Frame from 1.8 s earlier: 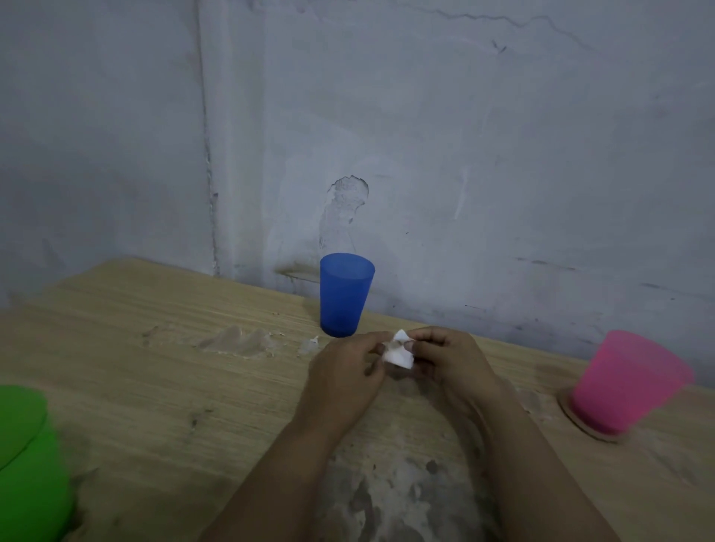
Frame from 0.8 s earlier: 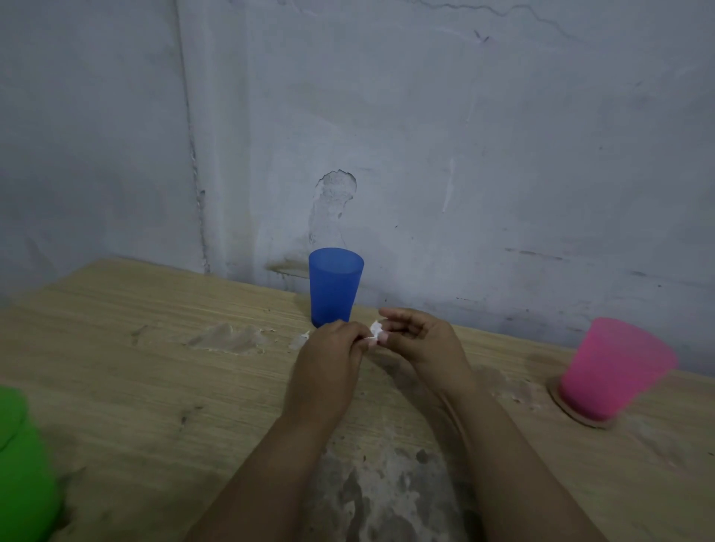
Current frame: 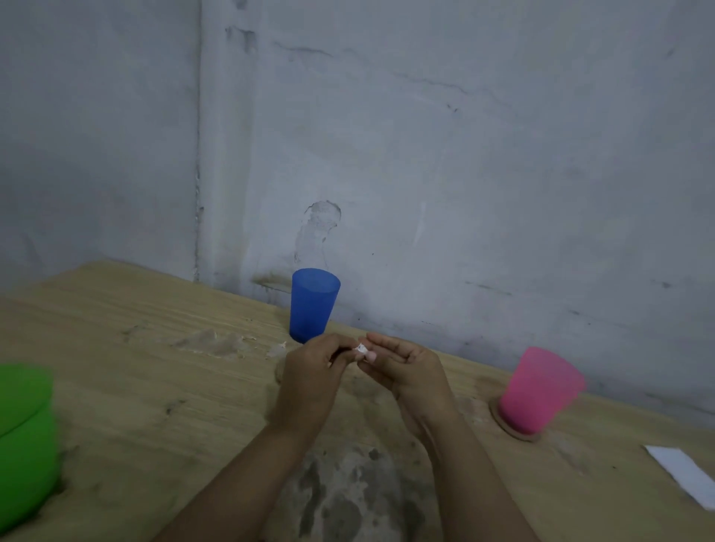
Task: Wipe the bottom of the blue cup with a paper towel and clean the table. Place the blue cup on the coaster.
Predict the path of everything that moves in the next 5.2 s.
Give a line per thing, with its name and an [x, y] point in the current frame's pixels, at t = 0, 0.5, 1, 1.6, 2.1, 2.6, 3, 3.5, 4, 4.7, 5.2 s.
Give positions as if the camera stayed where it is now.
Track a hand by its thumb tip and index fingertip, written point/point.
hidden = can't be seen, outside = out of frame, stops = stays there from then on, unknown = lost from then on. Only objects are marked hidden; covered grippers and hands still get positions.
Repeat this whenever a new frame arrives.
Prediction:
crumpled white paper towel: [362, 352] [470, 406] outside hidden hidden hidden hidden hidden hidden hidden hidden
left hand: [359, 352]/[360, 340] [459, 405]/[452, 357] outside unknown
right hand: [362, 354]/[364, 337] [461, 416]/[471, 384] outside unknown

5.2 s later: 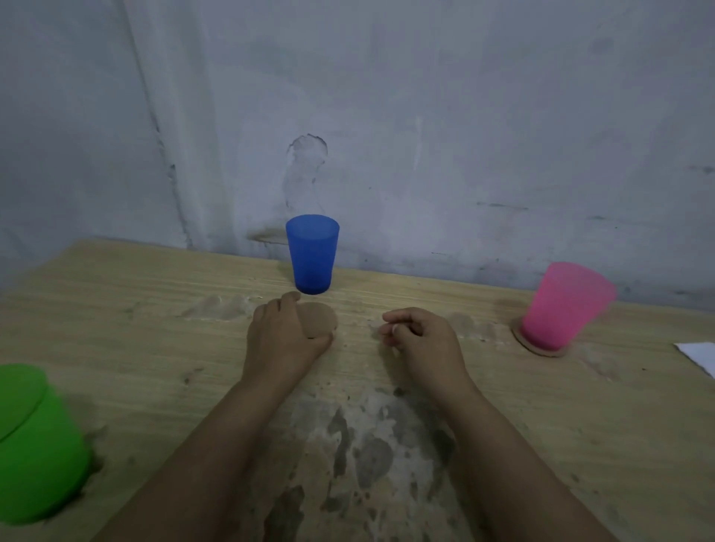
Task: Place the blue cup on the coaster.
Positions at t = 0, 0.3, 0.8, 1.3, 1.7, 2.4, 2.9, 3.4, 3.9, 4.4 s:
round brown coaster: [315, 320] [360, 311] [360, 321] [360, 321] [360, 321] [361, 321] [384, 319] [389, 322] [390, 328] [393, 327]
blue plastic cup: [313, 254] [313, 254] [313, 254] [314, 253] [348, 245] [389, 278] [425, 267] [413, 273] [404, 289] [404, 289]
left hand: [334, 325]/[297, 288] [377, 323]/[346, 277] [349, 315]/[329, 288] [306, 302]/[282, 279] [329, 311]/[302, 276] [371, 337]/[339, 281] [385, 330]/[358, 276] [402, 335]/[366, 272] [407, 337]/[355, 265] [395, 348]/[345, 276]
right hand: [397, 328]/[380, 320] [417, 330]/[403, 321] [381, 297]/[379, 281] [290, 262]/[327, 231] [329, 251]/[359, 225] [370, 284]/[404, 253] [407, 273]/[440, 243] [397, 279]/[426, 249] [388, 300]/[414, 264] [393, 318]/[426, 274]

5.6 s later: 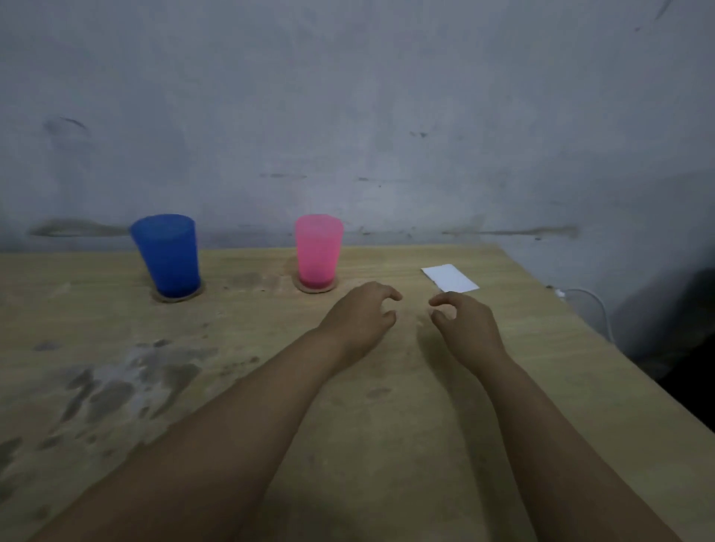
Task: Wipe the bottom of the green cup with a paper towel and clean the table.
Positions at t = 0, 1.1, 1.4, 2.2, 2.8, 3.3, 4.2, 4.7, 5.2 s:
square white paper towel: [449, 278] [441, 286] [399, 251] outside outside outside outside outside outside
left hand: [393, 312]/[400, 298] [434, 274]/[434, 280] [385, 253]/[386, 253] outside outside outside outside outside outside
right hand: [435, 310]/[430, 301] [449, 263]/[441, 273] [409, 243]/[399, 244] outside outside outside outside outside outside

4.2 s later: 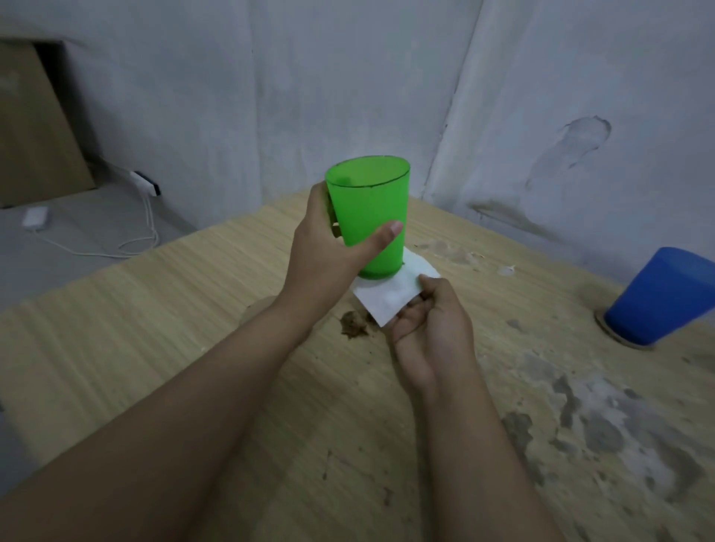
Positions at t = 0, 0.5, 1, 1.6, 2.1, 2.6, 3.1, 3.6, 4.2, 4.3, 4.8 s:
square white paper towel: [393, 287] [405, 283] [386, 283] [419, 276] [401, 280] [395, 289] [424, 279] [414, 282] [413, 285] [416, 284] [445, 239]
green plastic cup: [372, 216] [375, 213] [366, 201] [373, 210] [364, 203] [375, 210] [380, 216] [360, 209] [355, 233] [356, 232] [354, 225]
left hand: [399, 221]/[358, 189] [401, 217]/[365, 180] [397, 209]/[353, 170] [403, 218]/[360, 175] [394, 212]/[349, 169] [408, 223]/[358, 180] [407, 222]/[368, 181] [386, 216]/[347, 180] [372, 248]/[334, 202] [369, 239]/[320, 186] [409, 233]/[408, 219]
right hand: [410, 279]/[392, 263] [420, 280]/[415, 269] [400, 286]/[388, 262] [424, 283]/[424, 263] [415, 290]/[406, 263] [408, 293]/[401, 273] [428, 286]/[437, 281] [424, 287]/[421, 266] [417, 285]/[422, 265] [419, 283]/[423, 262] [442, 238]/[443, 222]

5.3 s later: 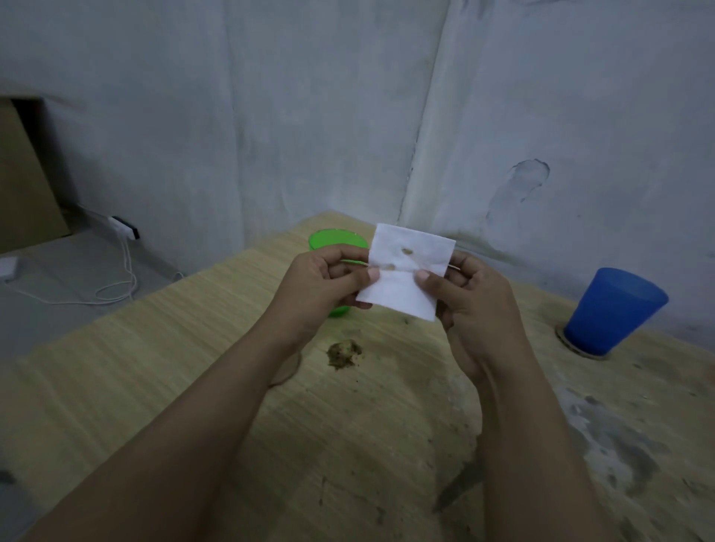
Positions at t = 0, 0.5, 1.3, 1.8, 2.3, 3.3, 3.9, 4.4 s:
square white paper towel: [406, 272] [397, 292] [385, 307] [334, 334] [328, 356] [352, 359] [330, 357] [330, 367]
left hand: [372, 273]/[374, 261] [380, 280]/[379, 271] [350, 339]/[345, 319] [339, 394]/[305, 321] [351, 411]/[306, 324] [353, 403]/[319, 324] [346, 404]/[323, 328] [348, 404]/[322, 330]
right hand: [415, 275]/[419, 255] [428, 295]/[411, 287] [399, 305]/[389, 299] [343, 362]/[332, 344] [337, 397]/[326, 364] [355, 378]/[359, 379] [332, 388]/[324, 372] [333, 383]/[327, 375]

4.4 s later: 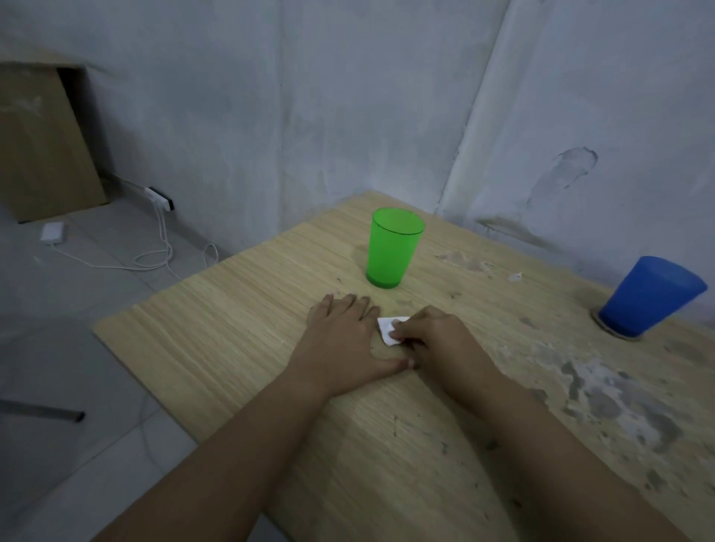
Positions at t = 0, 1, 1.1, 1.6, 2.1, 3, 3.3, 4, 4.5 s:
square white paper towel: [391, 330] [385, 322] [398, 331] [382, 331] [410, 313] [410, 302] [404, 311] [406, 325] [434, 290]
left hand: [412, 361]/[380, 299] [414, 360]/[375, 291] [413, 359]/[373, 289] [417, 364]/[374, 287] [417, 361]/[374, 286] [410, 337]/[382, 265] [386, 308]/[383, 267] [393, 317]/[396, 313] [409, 334]/[400, 301]
right hand: [396, 343]/[386, 337] [399, 336]/[378, 327] [418, 344]/[397, 338] [397, 344]/[378, 340] [413, 319]/[409, 323] [414, 309]/[406, 291] [406, 319]/[398, 302] [429, 322]/[402, 310] [439, 297]/[431, 285]

